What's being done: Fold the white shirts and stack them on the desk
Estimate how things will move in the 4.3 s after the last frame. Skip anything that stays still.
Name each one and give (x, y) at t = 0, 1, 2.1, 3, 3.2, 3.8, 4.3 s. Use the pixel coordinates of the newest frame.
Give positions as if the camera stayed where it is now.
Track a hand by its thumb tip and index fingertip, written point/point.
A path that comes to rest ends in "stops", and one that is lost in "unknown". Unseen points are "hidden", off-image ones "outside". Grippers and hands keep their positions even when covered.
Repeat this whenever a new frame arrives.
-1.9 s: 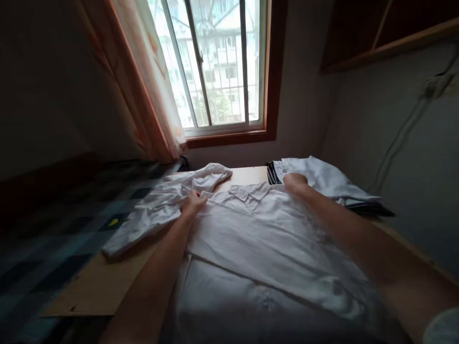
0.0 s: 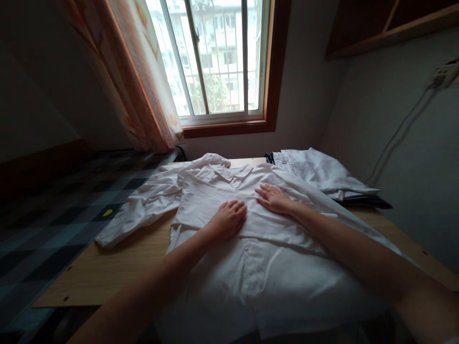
left hand: (247, 217)/(250, 209) (277, 248)/(281, 246) unknown
right hand: (256, 200)/(255, 191) (264, 198)/(259, 190) (294, 176)/(289, 173) (305, 147)/(304, 149) (294, 152)/(294, 154) (323, 217)/(327, 213) unknown

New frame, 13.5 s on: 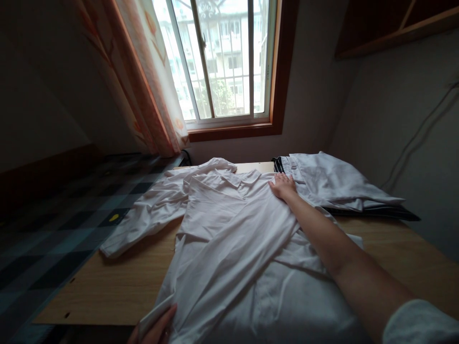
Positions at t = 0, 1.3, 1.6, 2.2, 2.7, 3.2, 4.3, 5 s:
white button-up shirt: (251, 244) hidden (261, 251) (261, 251) (261, 251) (257, 247) (259, 242) (265, 264)
right hand: (271, 181)/(276, 175) (282, 215)/(277, 205) (284, 214)/(276, 207) (283, 214)/(276, 207) (283, 215)/(276, 207) (282, 215)/(275, 207) (281, 214)/(275, 206) (306, 201)/(292, 192)

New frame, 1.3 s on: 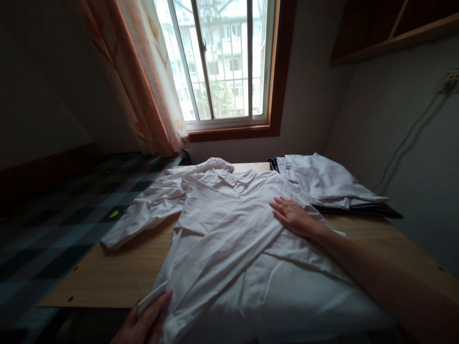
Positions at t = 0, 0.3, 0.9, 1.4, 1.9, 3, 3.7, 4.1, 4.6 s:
white button-up shirt: hidden (252, 245) (252, 245) (252, 245) (250, 243) (252, 238) (255, 257) stops
right hand: (274, 213)/(270, 204) (276, 212)/(269, 205) (275, 212)/(269, 205) (275, 212)/(269, 205) (274, 213)/(268, 205) (273, 211)/(268, 205) (296, 200)/(284, 190) (299, 211)/(287, 213) (288, 208)/(277, 187)

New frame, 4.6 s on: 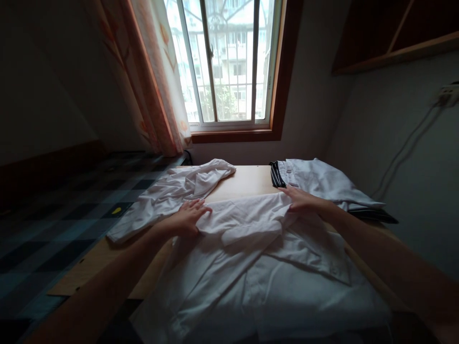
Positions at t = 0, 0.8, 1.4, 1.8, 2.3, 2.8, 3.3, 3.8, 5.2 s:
white button-up shirt: (254, 258) (252, 253) (246, 214) (247, 213) (247, 219) (250, 223) (248, 226) (252, 245) (252, 245)
left hand: (196, 234)/(210, 214) (198, 207)/(199, 206) (202, 169)/(202, 165) (204, 167)/(204, 168) (200, 189)/(203, 188) (183, 226)/(192, 221) (173, 244)/(196, 237) (199, 230)/(216, 230) (259, 282)/(270, 261)
right hand: (288, 210)/(278, 189) (284, 196)/(283, 190) (278, 163)/(277, 159) (275, 169)/(268, 167) (293, 176)/(292, 174) (315, 210)/(313, 211) (316, 243)/(300, 240) (300, 230)/(286, 225) (264, 243)/(255, 230)

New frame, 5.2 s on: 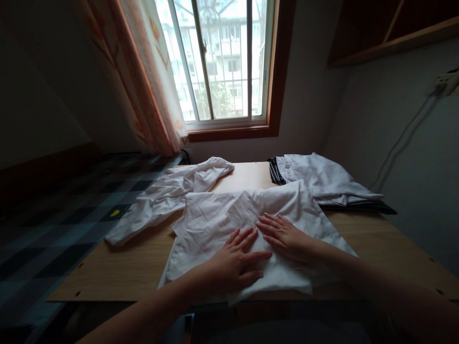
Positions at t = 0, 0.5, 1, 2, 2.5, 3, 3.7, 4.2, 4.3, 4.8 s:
left hand: (261, 278)/(272, 256) (261, 279)/(272, 257) (248, 207)/(253, 204) (232, 196)/(229, 199) (227, 191)/(225, 193) (219, 195)/(216, 196) (213, 195)/(210, 195) (212, 193)/(209, 195) (212, 194)/(209, 196) (252, 198)/(252, 190)
right hand: (265, 239)/(256, 226) (250, 212)/(247, 201) (249, 207)/(247, 197) (250, 206)/(248, 197) (250, 206)/(248, 197) (250, 206)/(248, 197) (255, 201)/(256, 193) (268, 194)/(273, 188) (272, 194)/(277, 188) (276, 194)/(279, 187)

